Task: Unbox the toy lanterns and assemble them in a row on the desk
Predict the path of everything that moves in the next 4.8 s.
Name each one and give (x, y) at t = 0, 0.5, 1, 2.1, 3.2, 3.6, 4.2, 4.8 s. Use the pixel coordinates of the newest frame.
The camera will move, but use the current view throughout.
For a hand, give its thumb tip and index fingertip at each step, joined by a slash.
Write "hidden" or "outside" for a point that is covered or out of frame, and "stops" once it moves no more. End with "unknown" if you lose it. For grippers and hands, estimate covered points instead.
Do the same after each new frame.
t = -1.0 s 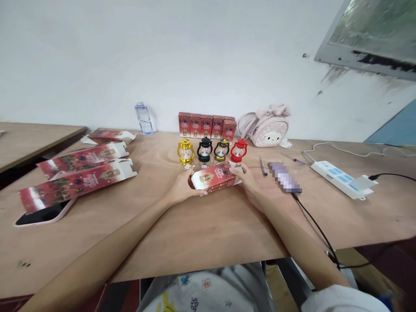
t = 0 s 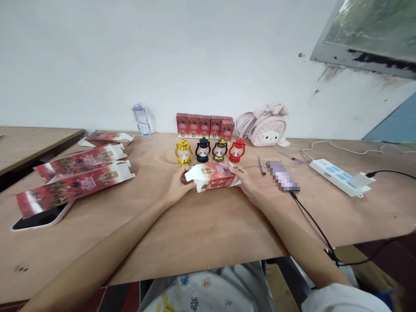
red printed cardboard box: (213, 176) (212, 176) (213, 172) (219, 188) (198, 173) (156, 166) (85, 154) (87, 158)
left hand: (198, 182)/(192, 176) (196, 181)/(194, 172) (199, 183)/(198, 171) (203, 182)/(207, 187) (193, 174)/(193, 170) unknown
right hand: (230, 169)/(233, 171) (231, 168)/(235, 170) (234, 165)/(239, 162) (222, 176)/(223, 172) (219, 174)/(210, 183) (216, 178)/(209, 185) (214, 181)/(209, 186) (237, 169)/(244, 166)

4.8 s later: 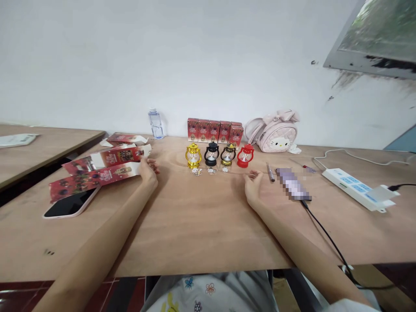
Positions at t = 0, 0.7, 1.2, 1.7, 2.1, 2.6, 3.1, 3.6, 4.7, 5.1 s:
red toy lantern: (245, 156) (245, 156) (250, 160) (258, 167) (240, 176) (225, 180) (223, 183) (223, 185) (218, 178) (218, 177)
left hand: (146, 158)/(153, 161) (157, 160)/(159, 162) (167, 161)/(165, 163) (183, 166)/(181, 168) (216, 191)/(215, 177) (212, 184)/(212, 183) (205, 178)/(211, 188) (206, 180)/(211, 189) (206, 178)/(200, 180) (208, 182)/(201, 180)
right hand: (245, 174)/(252, 171) (244, 162)/(256, 158) unknown

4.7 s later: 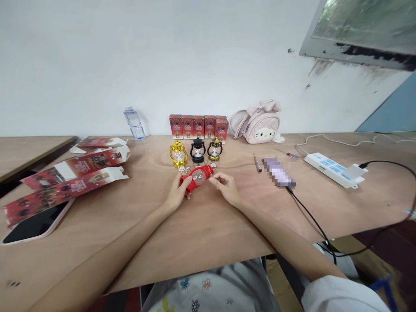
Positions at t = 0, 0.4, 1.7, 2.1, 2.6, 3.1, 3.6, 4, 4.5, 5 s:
red toy lantern: (198, 177) (198, 177) (197, 176) (196, 175) (187, 171) (188, 177) (193, 190) (193, 190) (193, 187) (192, 186)
left hand: (193, 177)/(187, 180) (195, 181)/(189, 179) (186, 176)/(187, 177) (187, 174)/(186, 176) (188, 180)/(178, 174) (194, 189)/(191, 177) (201, 195)/(201, 182) (200, 189)/(200, 182) (198, 187)/(196, 179) (196, 187)/(196, 179)
right hand: (210, 179)/(212, 183) (208, 181)/(209, 190) (225, 166)/(222, 172) (232, 168)/(234, 163) (230, 171)/(235, 161) (212, 184)/(209, 172) (197, 199)/(199, 195) (201, 193)/(200, 194) (208, 185)/(206, 186) (236, 164)/(234, 164)

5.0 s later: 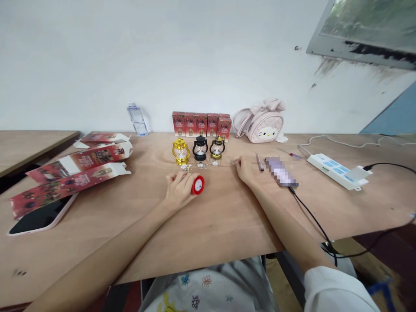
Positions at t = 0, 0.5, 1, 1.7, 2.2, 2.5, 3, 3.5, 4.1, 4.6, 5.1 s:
right hand: (238, 162)/(236, 163) (239, 160)/(237, 161) (234, 160)/(234, 162) (231, 166)/(230, 167) (231, 168)/(229, 168) (242, 158)/(240, 159) (238, 163)/(237, 163) (236, 163)/(232, 158) (202, 186)/(200, 184) (203, 186)/(201, 187) (199, 191)/(197, 191)

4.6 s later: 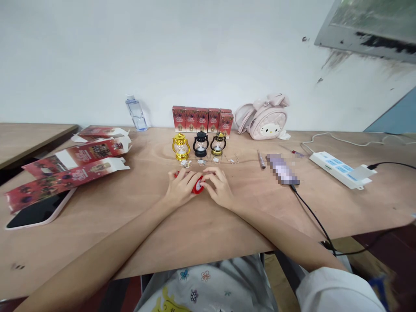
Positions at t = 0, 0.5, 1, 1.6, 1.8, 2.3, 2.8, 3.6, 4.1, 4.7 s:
pen-like tool: (261, 159) (261, 159) (257, 153) (250, 142) (238, 155) (220, 172) (225, 183) (223, 189) (224, 188) (225, 185)
right hand: (203, 182)/(201, 183) (199, 187)/(197, 187) (244, 154)/(246, 153) (257, 140)/(258, 142) (247, 142)/(241, 150) (207, 177)/(212, 175) (206, 181)/(213, 179) (202, 182)/(203, 183) stops

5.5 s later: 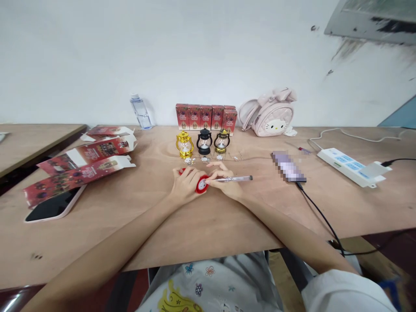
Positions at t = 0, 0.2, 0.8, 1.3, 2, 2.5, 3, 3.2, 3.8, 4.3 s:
pen-like tool: (230, 179) (230, 179) (229, 179) (251, 157) (261, 143) (252, 152) stops
small white battery cover: (202, 184) (202, 183) (203, 180) (236, 157) stops
right hand: (206, 182)/(208, 184) (206, 182)/(208, 183) (206, 180)/(207, 179) (241, 153)/(240, 155) (255, 150)/(252, 156) (244, 154)/(246, 155) (203, 184)/(201, 183) stops

